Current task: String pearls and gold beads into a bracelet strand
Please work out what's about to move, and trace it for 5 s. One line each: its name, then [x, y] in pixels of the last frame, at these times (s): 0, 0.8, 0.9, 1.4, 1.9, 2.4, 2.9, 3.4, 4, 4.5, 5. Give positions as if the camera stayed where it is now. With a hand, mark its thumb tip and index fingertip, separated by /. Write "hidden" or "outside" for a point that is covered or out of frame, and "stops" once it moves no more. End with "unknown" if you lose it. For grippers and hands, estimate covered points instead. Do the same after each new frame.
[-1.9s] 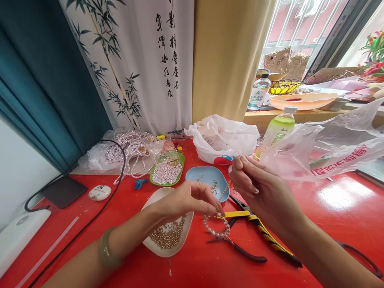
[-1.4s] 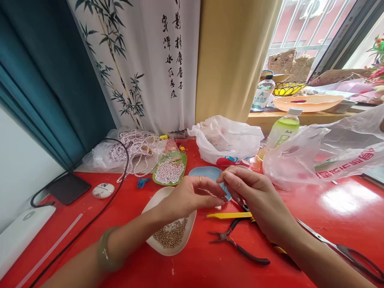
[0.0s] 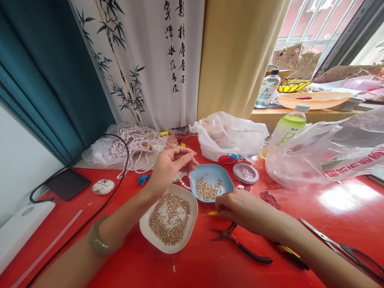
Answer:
pearl and gold bead bracelet: [186, 181] [183, 177] [183, 178] [182, 178] [183, 178] [184, 179] [182, 182] [183, 184] [183, 204] stops
left hand: [195, 155]/[194, 156] [189, 152]/[190, 153] [189, 152]/[190, 153] [189, 152]/[190, 154] [191, 152]/[191, 154] [191, 152]/[191, 155] [191, 155]/[191, 157] [193, 159]/[193, 161] [195, 185]/[195, 189] [201, 185]/[206, 181] [201, 178]/[207, 179]
right hand: [224, 206]/[223, 216] [215, 180]/[214, 186] [215, 181]/[212, 186] [213, 179]/[213, 183] [239, 130]/[236, 129] [228, 153]/[224, 154] [212, 186]/[208, 186] [218, 180]/[215, 182] [221, 177]/[219, 182] [216, 185]/[217, 192] [215, 182]/[217, 189]

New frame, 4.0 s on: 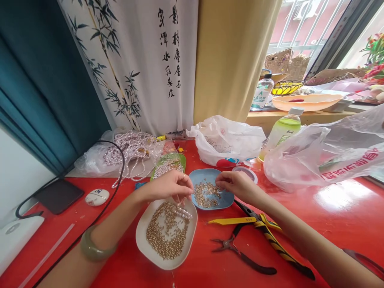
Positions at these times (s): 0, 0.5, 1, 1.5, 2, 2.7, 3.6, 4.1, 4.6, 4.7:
pearl and gold bead bracelet: [182, 213] [183, 213] [183, 213] [183, 213] [183, 213] [183, 213] [183, 213] [181, 211] [183, 184] [191, 173]
left hand: [193, 193]/[193, 197] [199, 192]/[204, 187] [199, 185]/[205, 185] [196, 179]/[199, 183] [204, 186]/[208, 187] [191, 164]/[194, 167] [169, 193]/[175, 198] [165, 190]/[167, 189] [163, 189]/[166, 192] [161, 189]/[165, 191]
right hand: [219, 183]/[217, 188] [215, 191]/[216, 199] [214, 188]/[216, 195] [215, 181]/[216, 187] [222, 188]/[222, 195] [220, 187]/[215, 190] [217, 196]/[209, 200] [185, 195]/[185, 197] [188, 176]/[193, 180] [196, 167]/[201, 172]

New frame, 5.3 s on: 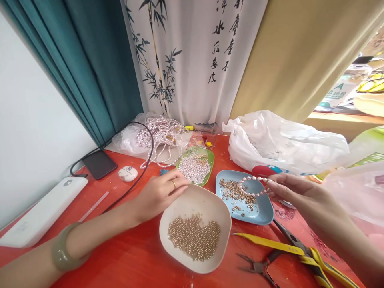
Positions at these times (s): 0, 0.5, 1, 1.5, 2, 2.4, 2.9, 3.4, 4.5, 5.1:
white dish of gold beads: [195, 228] [200, 240] [202, 248] stops
left hand: [184, 188]/[191, 185] [188, 195]/[190, 198] [217, 181]/[218, 184] [222, 180]/[224, 184] [224, 180]/[224, 183] [203, 209]/[204, 213] [219, 181]/[224, 185] [224, 182]/[222, 184] [204, 221]/[204, 222] [210, 197]/[213, 201]
right hand: [267, 182]/[264, 185] [265, 182]/[264, 185] [271, 181]/[266, 177] [243, 190]/[237, 192] [244, 191]/[239, 193] [224, 221]/[216, 225] [245, 190]/[238, 190] [232, 186]/[227, 186] [229, 222]/[221, 227] [249, 200]/[240, 198]

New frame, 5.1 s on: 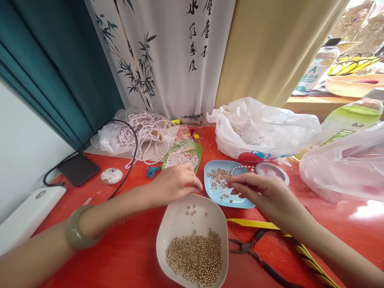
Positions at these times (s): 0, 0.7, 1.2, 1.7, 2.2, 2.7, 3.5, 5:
left hand: [198, 189]/[202, 192] [215, 184]/[214, 182] [214, 180]/[217, 184] [213, 175]/[217, 177] [221, 179]/[226, 174] [212, 176]/[215, 177] [219, 191]/[220, 194] [191, 197]/[194, 202]
right hand: [235, 186]/[226, 185] [227, 187]/[218, 184] [230, 184]/[226, 187] [232, 181]/[227, 183] [229, 175]/[228, 176] [220, 192]/[215, 194] [233, 194]/[227, 198] [220, 203]/[218, 212]

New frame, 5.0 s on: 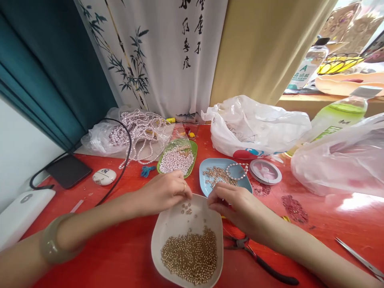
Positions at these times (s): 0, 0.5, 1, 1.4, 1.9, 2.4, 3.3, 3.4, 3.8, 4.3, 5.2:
left hand: [186, 196]/[190, 201] [184, 192]/[189, 197] [201, 217]/[203, 219] [196, 217]/[198, 218] [214, 190]/[218, 195] [217, 191]/[217, 196] [214, 190]/[214, 195] [213, 189]/[213, 195] [211, 185]/[213, 188] [214, 186]/[215, 192] [184, 206]/[189, 210]
right hand: [215, 201]/[212, 210] [212, 203]/[205, 210] [232, 200]/[227, 204] [234, 202]/[230, 206] [246, 189]/[238, 189] [243, 191]/[235, 190] [227, 185]/[226, 190] [228, 183]/[226, 187] [227, 187]/[225, 191] [238, 181]/[234, 183] [218, 184]/[212, 188]

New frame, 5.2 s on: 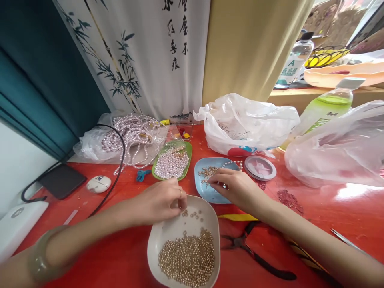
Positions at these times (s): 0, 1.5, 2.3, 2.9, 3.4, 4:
left hand: [179, 208]/[184, 212] [202, 172]/[201, 173] [182, 216]/[182, 220] [197, 178]/[200, 181] [210, 179]/[213, 182] [208, 180]/[210, 181]
right hand: [213, 184]/[208, 188] [213, 178]/[211, 181] [205, 206]/[206, 215] [226, 184]/[222, 190] [236, 183]/[229, 185] [236, 183]/[229, 186]

